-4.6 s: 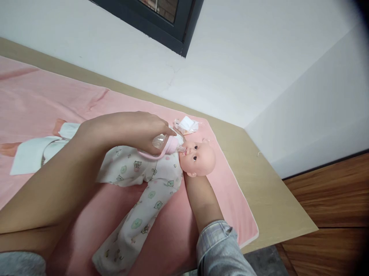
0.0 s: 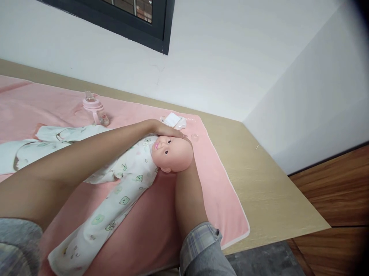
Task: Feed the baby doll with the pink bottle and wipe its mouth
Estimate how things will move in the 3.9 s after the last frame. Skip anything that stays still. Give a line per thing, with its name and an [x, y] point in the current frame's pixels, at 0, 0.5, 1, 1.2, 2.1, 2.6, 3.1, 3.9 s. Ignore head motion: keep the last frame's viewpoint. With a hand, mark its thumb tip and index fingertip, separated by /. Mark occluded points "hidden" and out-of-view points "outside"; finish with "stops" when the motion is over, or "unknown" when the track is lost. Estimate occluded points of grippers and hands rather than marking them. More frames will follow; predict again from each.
white folded wipe: [171, 120] [171, 120] [171, 120] [171, 120] [161, 118] [162, 117] [142, 114] hidden

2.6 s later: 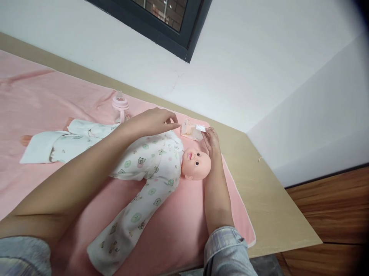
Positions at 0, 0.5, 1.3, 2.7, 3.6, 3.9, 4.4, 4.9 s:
white folded wipe: [201, 128] [198, 128] [184, 130] [191, 156] [191, 154] [192, 153] [196, 152] [198, 155]
left hand: [180, 125]/[176, 127] [179, 127]/[176, 128] [184, 128]/[183, 120] [185, 155]/[187, 156] [184, 152]/[185, 153] [185, 149]/[186, 151] [188, 148]/[190, 151] [191, 149]/[193, 151]

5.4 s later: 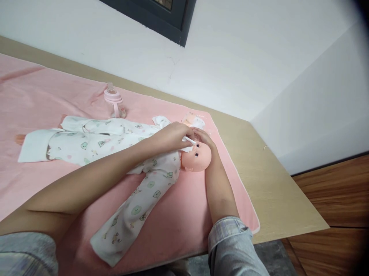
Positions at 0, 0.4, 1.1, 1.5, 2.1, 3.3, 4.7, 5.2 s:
white folded wipe: [189, 144] [189, 142] [185, 148] [184, 146] [184, 141] [189, 144] [178, 125] [177, 124]
left hand: [190, 143]/[191, 145] [189, 141]/[190, 143] [186, 148]/[188, 149] [184, 146]/[187, 147] [183, 141]/[186, 143] [189, 145]/[193, 147] [176, 120]/[181, 114] [174, 117]/[180, 112]
right hand: [192, 131]/[191, 129] [192, 130]/[191, 129] [192, 131]/[191, 128] [192, 131]/[191, 128] [192, 131]/[191, 128] [191, 131]/[191, 128] [195, 120]/[191, 120] [190, 123]/[183, 122]

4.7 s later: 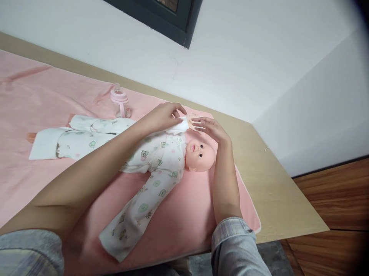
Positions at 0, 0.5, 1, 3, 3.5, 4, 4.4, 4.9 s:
pink baby bottle: [121, 102] [121, 102] [121, 102] [121, 102] [120, 100] [120, 99] [137, 92] [181, 111]
white folded wipe: [181, 125] [180, 124] [180, 123] [199, 122] stops
clear bottle cap: hidden hidden hidden hidden [210, 135] [210, 135] [211, 135] [214, 102]
left hand: [181, 121]/[185, 115] [179, 118]/[185, 113] [177, 116]/[185, 111] [116, 79]/[108, 65] unknown
right hand: [199, 121]/[195, 121] [194, 124]/[188, 123] [189, 124]/[182, 121] [208, 125]/[209, 119] [214, 131]/[213, 129] [209, 132]/[212, 130] [206, 137]/[213, 130] [207, 110]/[216, 92]

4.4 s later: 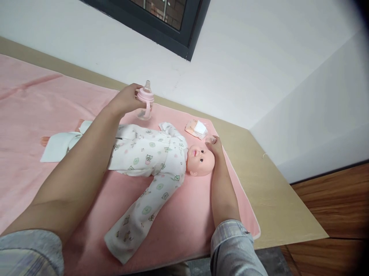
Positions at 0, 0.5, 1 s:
pink baby bottle: [145, 101] [184, 119] [185, 120]
clear bottle cap: [211, 141] [214, 111] [197, 115]
left hand: [150, 108]/[147, 91] [180, 126]/[186, 112] [186, 130]/[191, 112]
right hand: [207, 142]/[213, 136] [208, 118]/[216, 102] [186, 124]/[195, 104]

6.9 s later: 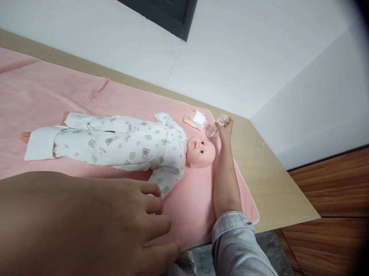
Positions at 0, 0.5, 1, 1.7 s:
pink baby bottle: [216, 126] [217, 127] [213, 109] [183, 105]
clear bottle cap: [223, 121] [224, 121] [229, 98] [205, 93]
right hand: [216, 122]/[226, 117] [216, 124]/[224, 120] [216, 103]/[225, 95] [189, 100]/[203, 85]

